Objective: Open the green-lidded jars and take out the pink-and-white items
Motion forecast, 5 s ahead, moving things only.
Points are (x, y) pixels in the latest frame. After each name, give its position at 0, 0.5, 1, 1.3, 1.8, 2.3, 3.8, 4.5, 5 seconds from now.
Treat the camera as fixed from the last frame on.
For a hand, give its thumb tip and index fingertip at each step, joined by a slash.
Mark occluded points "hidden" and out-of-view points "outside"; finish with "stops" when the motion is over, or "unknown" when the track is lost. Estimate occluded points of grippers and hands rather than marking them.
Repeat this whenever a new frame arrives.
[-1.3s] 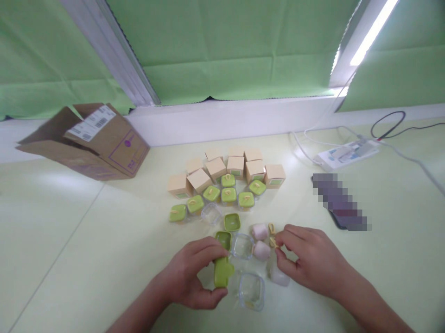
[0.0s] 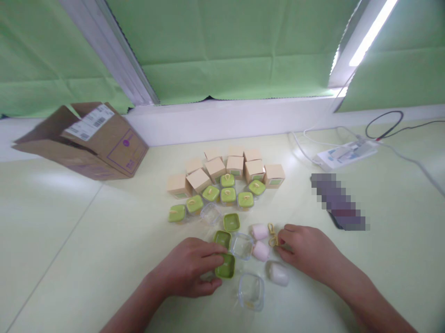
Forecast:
green square lid: (245, 199) (245, 199) (245, 199) (245, 199) (245, 199) (245, 199) (244, 201) (218, 253) (215, 248)
yellow loop handle: (245, 198) (245, 198) (245, 198) (245, 198) (245, 198) (245, 198) (246, 199) (221, 248) (213, 240)
left hand: (220, 278)/(225, 271) (214, 268)/(223, 262) (206, 242)/(203, 252) (202, 235)/(199, 246) (204, 236)/(201, 243) (204, 236)/(201, 244) (201, 236)/(200, 243) (222, 272)/(217, 234) (217, 259)/(213, 235)
right hand: (284, 244)/(286, 250) (280, 243)/(286, 250) (283, 235)/(286, 243) (286, 232)/(289, 241) (284, 229)/(287, 238) (280, 224)/(284, 231) (249, 202)/(247, 203) (224, 253)/(221, 255) (244, 219)/(243, 209)

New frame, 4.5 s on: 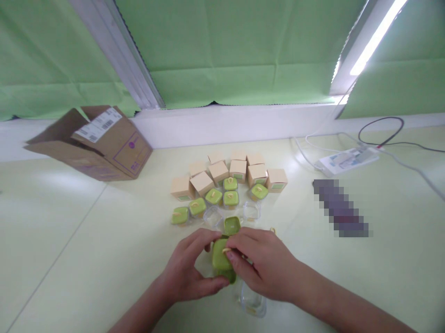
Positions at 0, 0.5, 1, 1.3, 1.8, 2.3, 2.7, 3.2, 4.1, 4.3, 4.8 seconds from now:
green square lid: (223, 255) (219, 250) (212, 237) (208, 233) (202, 233) (199, 239) (206, 242) (208, 245) stops
clear square jar: (251, 212) (251, 212) (253, 212) (256, 213) (284, 235) (301, 251) (300, 254) stops
yellow loop handle: (226, 251) (218, 243) (206, 228) (200, 223) hidden hidden hidden hidden hidden hidden hidden
left hand: (227, 275)/(222, 237) (221, 262)/(218, 238) (211, 246)/(212, 229) (203, 240)/(210, 227) (198, 238)/(210, 223) (201, 257)/(208, 230) (205, 261)/(209, 232) (206, 260)/(214, 235) (198, 259)/(214, 239) (200, 258)/(214, 237) (201, 262)/(211, 233)
right hand: (229, 255)/(226, 257) (249, 222)/(247, 212) (255, 219)/(255, 203) (258, 224)/(257, 206) (288, 250)/(278, 230) (311, 267)/(296, 250) (314, 276)/(297, 252) (299, 262)/(290, 234) (289, 249)/(288, 245) (288, 246)/(290, 244) (287, 242)/(288, 247)

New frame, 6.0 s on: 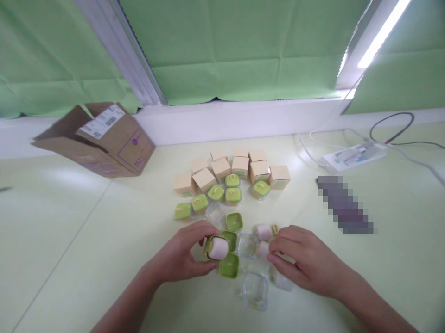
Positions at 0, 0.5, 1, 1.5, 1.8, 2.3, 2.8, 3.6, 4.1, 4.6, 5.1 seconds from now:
green square lid: (215, 247) (233, 265) (236, 267) (237, 266) (236, 264) (236, 267) (238, 266) (235, 251) (214, 230) stops
pink-and-white cylinder: (218, 248) (240, 265) (247, 268) (247, 269) (247, 269) (246, 271) (250, 267) (273, 248) (278, 239) (280, 242) (280, 244)
yellow loop handle: hidden hidden hidden hidden hidden hidden hidden (233, 250) (212, 230) stops
left hand: (214, 261)/(218, 236) (235, 278)/(238, 249) (238, 286)/(245, 251) (236, 279)/(248, 252) (237, 277)/(254, 255) (232, 275)/(251, 254) (238, 279)/(248, 249) (227, 264)/(235, 236) (207, 240)/(213, 219) stops
right hand: (272, 257)/(272, 259) (246, 293)/(247, 262) (247, 280)/(243, 262) (245, 286)/(244, 263) (243, 283)/(241, 262) (244, 281)/(243, 271) (249, 282)/(246, 260) (271, 259)/(270, 242) (276, 244)/(278, 239) (281, 246)/(282, 242) (280, 250)/(282, 243)

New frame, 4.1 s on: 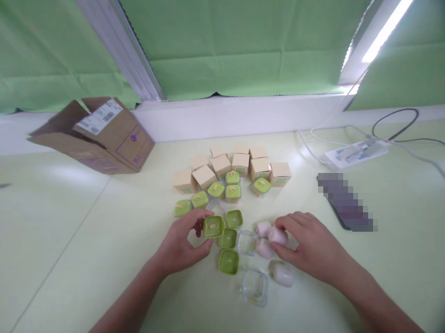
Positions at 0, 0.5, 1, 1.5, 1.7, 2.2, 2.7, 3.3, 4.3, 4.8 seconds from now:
green square lid: (213, 227) (213, 228) (215, 228) (211, 229) (210, 233) (209, 237) (209, 239) (208, 238) (208, 239) (218, 253)
yellow loop handle: (212, 227) (212, 228) (214, 228) (211, 230) (210, 234) (209, 238) (209, 241) (208, 240) (207, 240) (217, 252)
left hand: (206, 237)/(213, 216) (206, 237)/(213, 216) (208, 238)/(214, 217) (203, 238)/(211, 220) (202, 241)/(212, 224) (204, 245)/(213, 228) (204, 250)/(212, 228) (203, 253)/(211, 229) (204, 250)/(211, 232) (214, 265)/(217, 246)
right hand: (276, 241)/(278, 236) (281, 243)/(282, 239) (280, 247)/(282, 240) (280, 251)/(279, 236) (282, 251)/(281, 235) (283, 238)/(282, 239) (284, 235)/(283, 239) (283, 235)/(284, 240) (282, 234)/(283, 240) (271, 253)/(271, 259)

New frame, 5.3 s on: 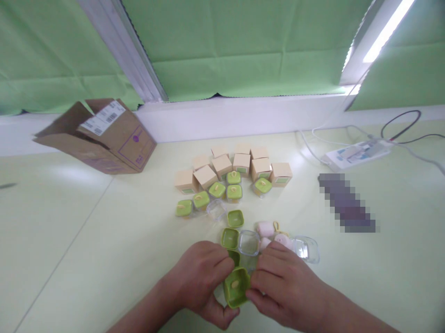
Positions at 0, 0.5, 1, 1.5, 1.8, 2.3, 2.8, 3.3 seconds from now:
green square lid: (236, 288) (239, 294) (241, 294) (241, 296) (241, 295) (241, 298) (239, 296) (226, 265)
yellow loop handle: (236, 284) hidden hidden hidden hidden hidden (248, 296) (264, 262)
left hand: (234, 304)/(226, 283) (243, 315)/(231, 290) (247, 315)/(232, 293) (247, 311)/(231, 293) (246, 315)/(230, 296) (252, 315)/(230, 297) (246, 317)/(228, 297) (224, 281)/(222, 258)
right hand: (248, 288)/(255, 294) (241, 292)/(253, 299) (240, 286)/(256, 300) (239, 290)/(255, 301) (242, 289)/(256, 301) (245, 296)/(256, 306) (256, 297)/(257, 308) (272, 259)/(269, 264)

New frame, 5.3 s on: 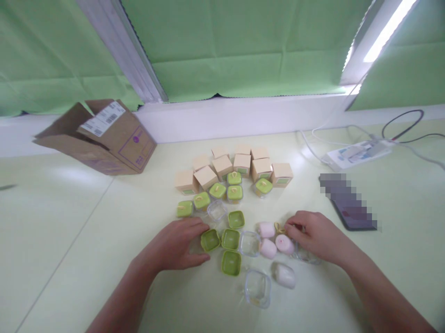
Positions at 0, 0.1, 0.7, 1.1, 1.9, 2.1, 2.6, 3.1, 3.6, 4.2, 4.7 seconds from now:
green-lidded clear jar: (264, 187) (264, 187) (264, 187) (264, 187) (264, 187) (264, 187) (263, 187) (262, 193) (248, 227) (236, 259) (232, 265)
left hand: (207, 254)/(211, 235) (207, 255)/(210, 234) (198, 247)/(200, 243) (199, 240)/(196, 243) (199, 240)/(197, 243) (199, 240)/(197, 243) (192, 240)/(192, 244) (190, 241)/(192, 243) (214, 246)/(215, 233) (233, 276)/(237, 243) (232, 281)/(237, 252)
right hand: (289, 227)/(291, 237) (289, 226)/(291, 237) (295, 218)/(302, 229) (294, 222)/(299, 228) (287, 213)/(293, 221) (280, 200)/(281, 202) (262, 194)/(269, 184) (262, 199)/(266, 190) (253, 240)/(250, 225) (245, 280)/(238, 259) (243, 271)/(246, 273)

